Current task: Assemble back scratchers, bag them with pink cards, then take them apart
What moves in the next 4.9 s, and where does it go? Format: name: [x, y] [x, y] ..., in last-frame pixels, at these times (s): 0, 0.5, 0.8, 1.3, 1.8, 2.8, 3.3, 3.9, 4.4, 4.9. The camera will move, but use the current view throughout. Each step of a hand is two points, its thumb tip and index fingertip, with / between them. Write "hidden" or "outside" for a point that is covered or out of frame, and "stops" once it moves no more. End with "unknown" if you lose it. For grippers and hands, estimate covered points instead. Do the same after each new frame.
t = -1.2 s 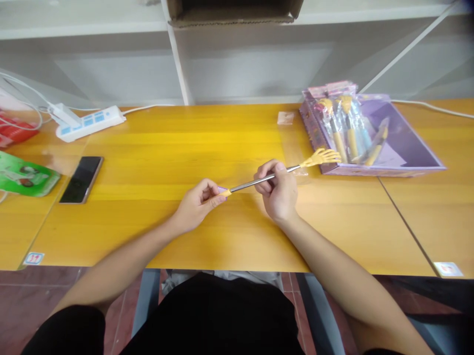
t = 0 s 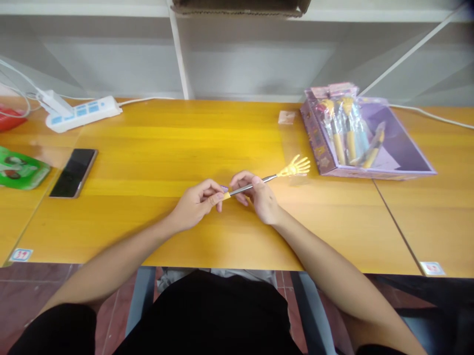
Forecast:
yellow back scratcher claw with telescopic metal rod: [273, 177] [270, 182] [262, 169] [253, 173] [251, 178] [231, 195] [252, 214] [262, 227] [264, 231] [242, 237]
yellow back scratcher handle: [224, 197] [225, 201] [214, 188] [217, 188] [220, 200] [181, 208] [164, 211] [148, 220] [188, 236] [216, 237]
left hand: [227, 195]/[223, 196] [231, 199]/[227, 201] [221, 192]/[220, 187] [220, 189]/[222, 192] [226, 192]/[229, 205] [218, 205]/[221, 201] [164, 217]/[179, 209] [149, 225]/[148, 220] [184, 242]/[186, 231] [216, 242]/[215, 234]
right hand: [254, 175]/[232, 188] [246, 183]/[221, 189] [263, 159]/[253, 170] [251, 166]/[249, 179] [242, 178]/[241, 183] [238, 194]/[235, 190] [335, 219]/[323, 213] [364, 236]/[356, 226] [328, 233]/[328, 236] [261, 239]/[263, 247]

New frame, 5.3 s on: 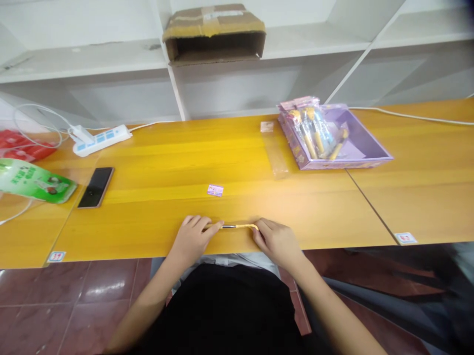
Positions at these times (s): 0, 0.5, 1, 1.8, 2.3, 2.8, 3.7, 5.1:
yellow back scratcher claw with telescopic metal rod: [239, 226] [254, 214] [269, 217] [239, 224] [239, 222] [238, 223] [242, 224] [252, 212]
yellow back scratcher handle: [218, 227] [189, 220] [174, 223] [217, 229] [218, 226] [217, 226] [217, 230] [198, 227]
left hand: [211, 230]/[222, 223] [178, 225]/[196, 219] [172, 224]/[180, 221] [211, 231]/[221, 228] [217, 228]/[222, 224] [219, 228]/[222, 223] [211, 234]/[219, 228] [201, 229]/[201, 232]
right hand: [255, 227]/[258, 234] [310, 215]/[310, 219] [355, 216]/[354, 220] [259, 223]/[261, 228] [253, 221]/[257, 231] [253, 222]/[257, 231] [257, 223]/[262, 231] [296, 204]/[299, 213]

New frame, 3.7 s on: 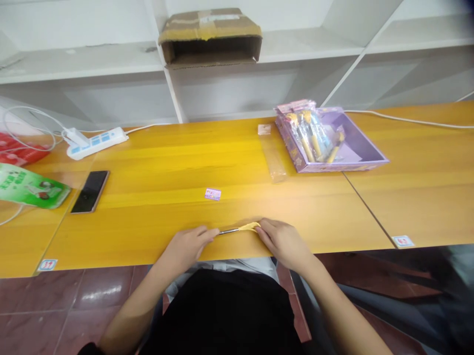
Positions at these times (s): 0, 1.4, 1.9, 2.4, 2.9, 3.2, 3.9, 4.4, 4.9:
yellow back scratcher claw with telescopic metal rod: [240, 229] [251, 217] [228, 222] [210, 163] [211, 163] [213, 165] [219, 172] [221, 169] [245, 153]
yellow back scratcher handle: [216, 235] [196, 232] [207, 229] [197, 181] [199, 184] [200, 187] [204, 199] [204, 196] [236, 191]
clear plastic bag: [271, 153] [271, 153] [271, 153] [271, 153] [259, 145] [253, 146] [182, 177] [206, 163] [202, 163]
left hand: [209, 239]/[217, 233] [198, 234]/[199, 237] [209, 230]/[210, 233] [201, 184]/[203, 175] [201, 187]/[204, 180] [204, 189]/[207, 185] [219, 203]/[218, 198] [215, 199]/[215, 202] [207, 193]/[210, 196]
right hand: [256, 228]/[260, 236] [295, 208]/[298, 217] [240, 218]/[245, 224] [260, 153]/[262, 148] [262, 164]/[267, 153] [262, 167]/[266, 157] [213, 209]/[206, 193] [217, 188]/[216, 184] [239, 166]/[237, 176]

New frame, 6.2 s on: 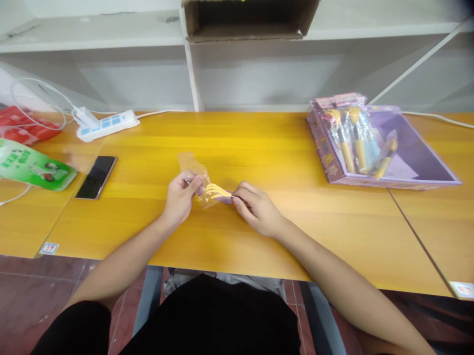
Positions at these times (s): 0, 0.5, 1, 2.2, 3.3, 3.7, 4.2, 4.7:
yellow back scratcher claw with telescopic metal rod: [220, 192] [215, 202] [219, 191] [220, 189] [213, 186] [200, 173] stops
yellow back scratcher handle: hidden hidden hidden hidden [239, 201] [228, 189] stops
clear plastic bag: [198, 177] [193, 175] [198, 179] [198, 174] [199, 177] [185, 166] stops
left hand: [205, 176]/[196, 186] [201, 173]/[192, 185] [203, 174]/[198, 183] [200, 172]/[199, 178] [202, 174]/[200, 176] [187, 160]/[184, 166] stops
right hand: [234, 199]/[231, 206] [230, 208]/[224, 207] [231, 201]/[227, 202] [232, 200]/[228, 199] [229, 203]/[227, 199] [233, 196]/[229, 197] [238, 194]/[233, 193] [238, 195]/[233, 195]

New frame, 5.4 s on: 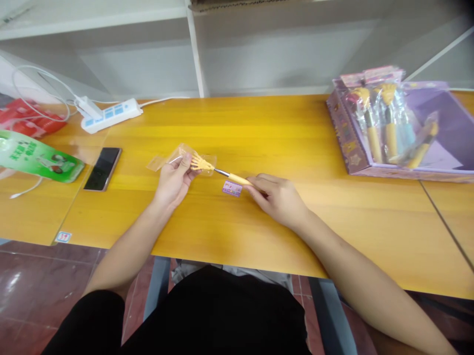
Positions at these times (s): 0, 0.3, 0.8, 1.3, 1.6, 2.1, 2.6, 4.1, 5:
yellow back scratcher claw with telescopic metal rod: [207, 166] [208, 166] [208, 167] [205, 165] [200, 162] [195, 154] [210, 143] [213, 144] [214, 142]
yellow back scratcher handle: [240, 180] [240, 181] [241, 181] [238, 184] [238, 185] [226, 184] [223, 184] [229, 190] [230, 190]
clear plastic bag: [185, 160] [184, 160] [185, 160] [206, 168] [190, 155] [198, 160] [215, 162] [216, 156] [217, 154]
left hand: [194, 150]/[193, 159] [194, 151]/[193, 159] [195, 151]/[195, 160] [220, 174]/[218, 178] [214, 169]/[208, 172] [219, 174]/[217, 175] [237, 197]/[234, 189] [236, 204]/[236, 188] [238, 207]/[240, 193]
right hand: [247, 187]/[242, 189] [247, 186]/[244, 190] [247, 187]/[244, 190] [241, 191]/[244, 195] [240, 196]/[235, 178] [237, 201]/[241, 192] [231, 208]/[232, 190] [240, 198]/[242, 199] [235, 202]/[244, 212]

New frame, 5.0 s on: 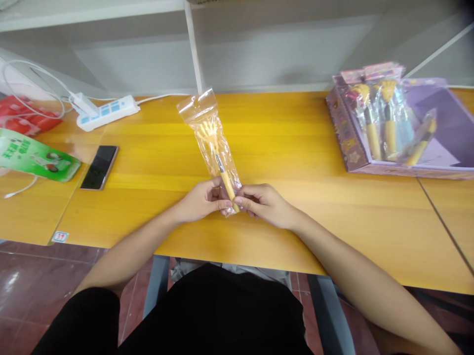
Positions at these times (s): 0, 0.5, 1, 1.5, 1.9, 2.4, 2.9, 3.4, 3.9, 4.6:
yellow back scratcher claw with telescopic metal rod: [212, 139] [218, 141] [207, 177] [222, 213] [224, 228] [226, 236] [229, 240] stops
yellow back scratcher handle: [229, 188] [231, 191] [219, 218] [223, 260] [221, 275] [220, 279] stops
clear plastic bag: [216, 152] [221, 155] [213, 196] [223, 237] [223, 249] [224, 253] stops
small pink card: [231, 187] [231, 187] [231, 187] [231, 186] [239, 184] [238, 195] [237, 189] [235, 191] [234, 196] [233, 210]
left hand: [237, 205]/[239, 192] [236, 206]/[241, 197] [202, 163]/[203, 155] [224, 178]/[219, 192] [228, 185]/[222, 190] [233, 189]/[230, 197] [230, 190]/[235, 192] [231, 190]/[232, 193] [228, 190]/[228, 193] [230, 189]/[232, 195]
right hand: [234, 200]/[243, 211] [235, 200]/[240, 214] [226, 233]/[229, 242] [235, 192]/[235, 180] [240, 186]/[246, 187] [244, 199]/[247, 199] [242, 193]/[246, 192] [239, 195]/[242, 194] [240, 197]/[233, 191] [245, 206]/[232, 206]

